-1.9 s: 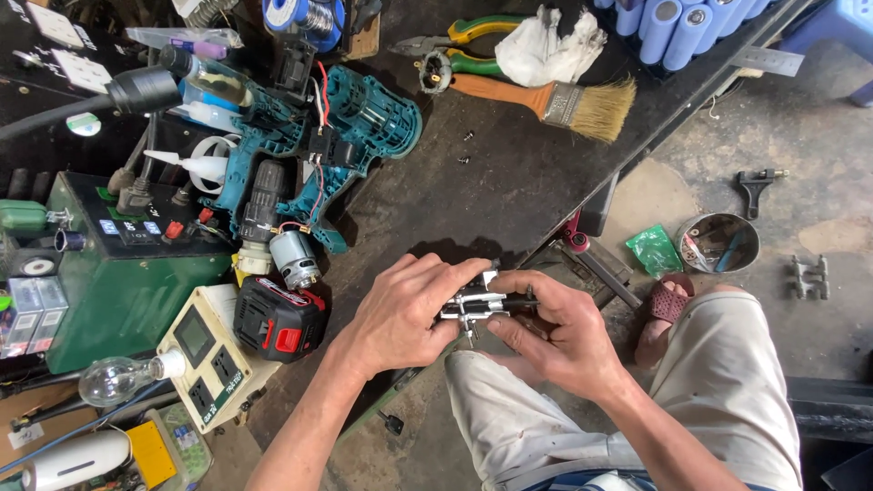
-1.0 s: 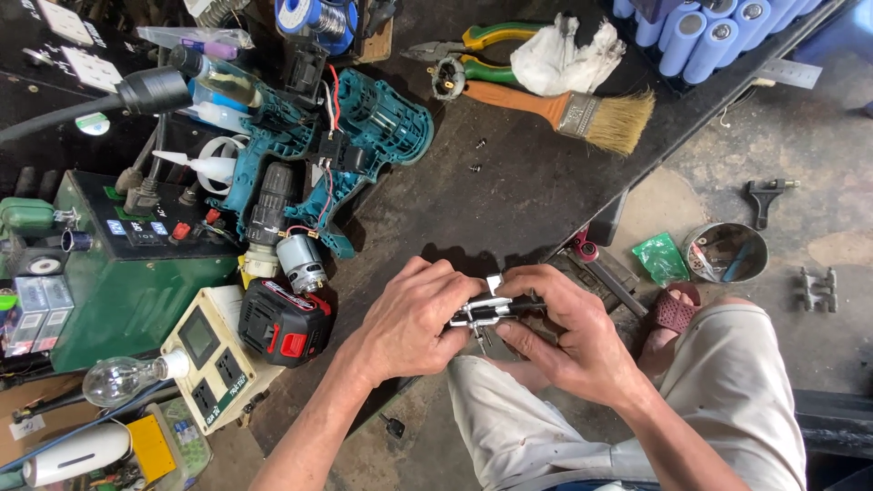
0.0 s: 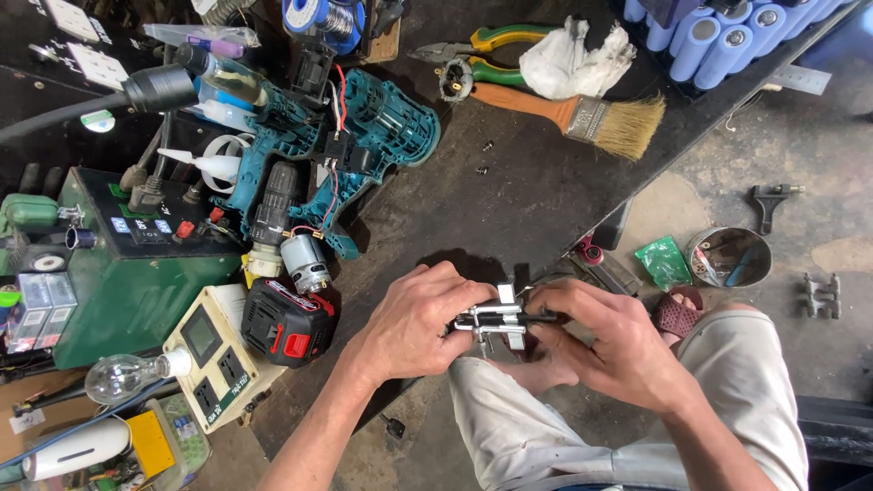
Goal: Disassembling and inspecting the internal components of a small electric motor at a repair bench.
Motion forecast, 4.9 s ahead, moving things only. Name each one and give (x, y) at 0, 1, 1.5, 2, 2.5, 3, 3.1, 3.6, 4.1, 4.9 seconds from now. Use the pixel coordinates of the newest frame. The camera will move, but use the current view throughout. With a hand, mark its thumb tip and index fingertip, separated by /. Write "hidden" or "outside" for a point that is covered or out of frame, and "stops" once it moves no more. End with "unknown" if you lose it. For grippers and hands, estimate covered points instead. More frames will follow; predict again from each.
left hand: (458, 329)/(489, 299) (462, 327)/(490, 293) (458, 325)/(488, 289) (461, 316)/(485, 282) (464, 317)/(480, 290) (458, 322)/(458, 310) (458, 325)/(453, 317) (449, 321)/(453, 325) stops
right hand: (536, 327)/(535, 309) (547, 321)/(534, 298) (545, 321)/(533, 298) (544, 318)/(532, 296) (545, 322)/(535, 298) (541, 319)/(535, 301) (541, 320)/(535, 303) (547, 326)/(537, 309) (552, 315)/(552, 308) (565, 343)/(557, 336)

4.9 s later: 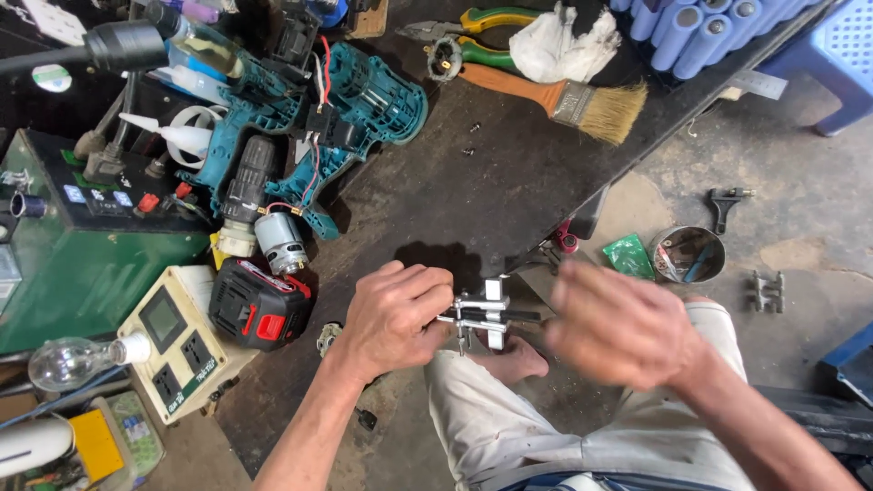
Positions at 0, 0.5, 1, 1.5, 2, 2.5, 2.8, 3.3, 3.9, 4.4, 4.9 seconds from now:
small metal gear puller: (484, 314) (475, 314) (488, 302) (488, 304) (488, 296) (478, 275) (478, 289) (576, 356) hidden hidden hidden
small cylindrical electric motor: hidden hidden hidden hidden hidden (430, 278) (425, 289) (481, 345) outside hidden hidden
left hand: (450, 303)/(439, 310) (452, 312)/(447, 307) (438, 298)/(453, 303) (452, 311)/(447, 302) (446, 295)/(442, 274) (450, 287)/(457, 255) (448, 301)/(445, 272) (523, 373)/(514, 319) unknown
right hand: (549, 326)/(542, 319) (548, 307)/(502, 311) (533, 321)/(526, 295) (502, 321)/(520, 304) (499, 316)/(526, 276) (478, 310)/(499, 247) (482, 313)/(502, 256) (585, 404)/(624, 298) unknown

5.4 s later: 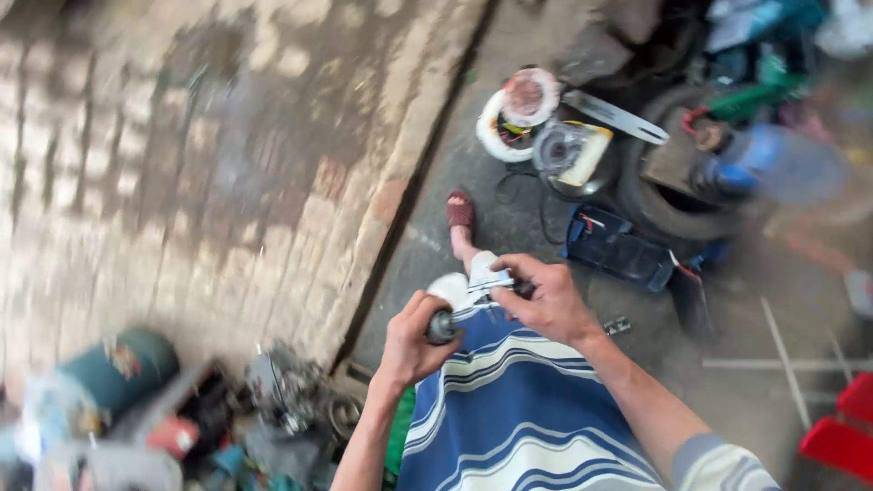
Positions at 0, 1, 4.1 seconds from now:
small cylindrical electric motor: (441, 326) (520, 164) hidden
left hand: (458, 332)/(450, 308) (575, 95)/(560, 132) (474, 46)/(475, 41)
right hand: (497, 292)/(492, 271) (501, 146)/(502, 157) (381, 282)/(379, 280)

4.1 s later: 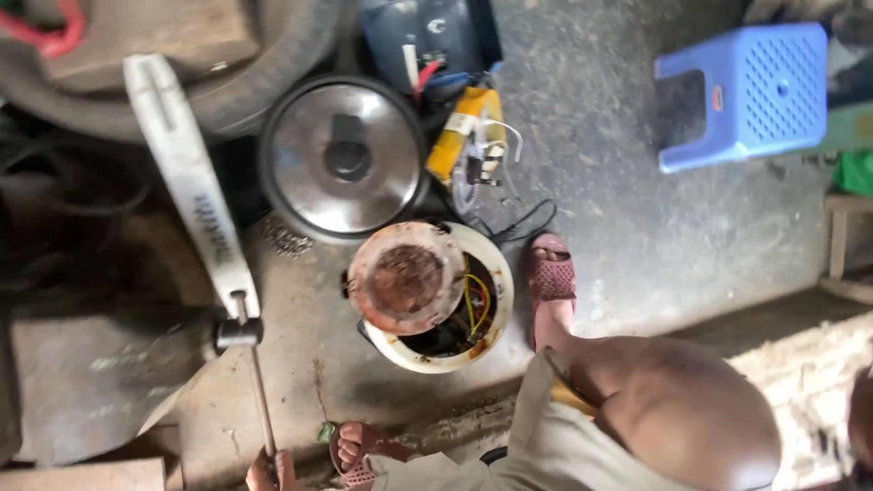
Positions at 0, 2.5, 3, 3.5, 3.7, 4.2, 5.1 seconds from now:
small metal gear puller: hidden (760, 179) (667, 199) (594, 215) stops
steel vise handle rod: (258, 389) hidden (262, 316) stops
right hand: outside/(857, 421) (780, 135)/(788, 128) (557, 198)/(554, 186) (496, 196)/(490, 192) (494, 191)/(494, 188) (500, 181)/(509, 176) (487, 136)/(486, 128)

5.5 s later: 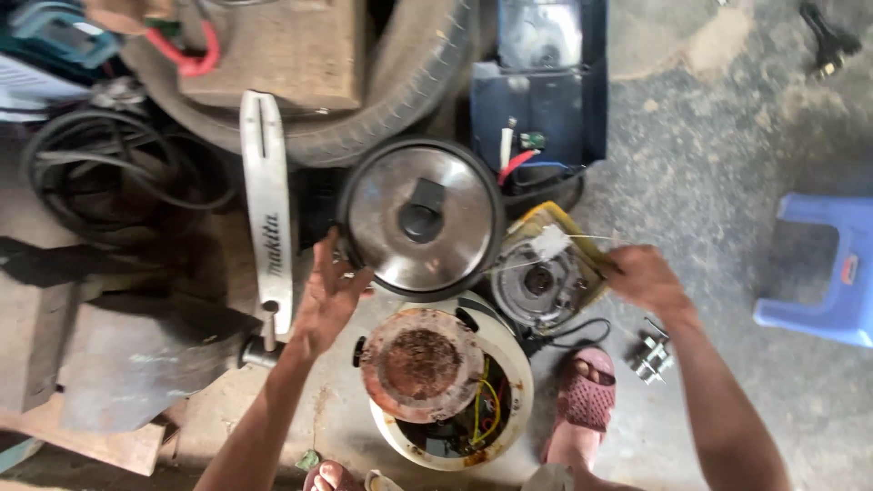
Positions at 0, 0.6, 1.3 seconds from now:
yellow box with round metal part: (548, 270) (604, 206) (407, 134)
white rice cooker body with rusty plate: (445, 382) (445, 382) (447, 357)
left hand: (377, 259)/(343, 216) (362, 255)/(344, 224) (342, 389)/(377, 377)
right hand: (601, 266)/(608, 271) (686, 245)/(685, 269) (465, 146)/(477, 160)

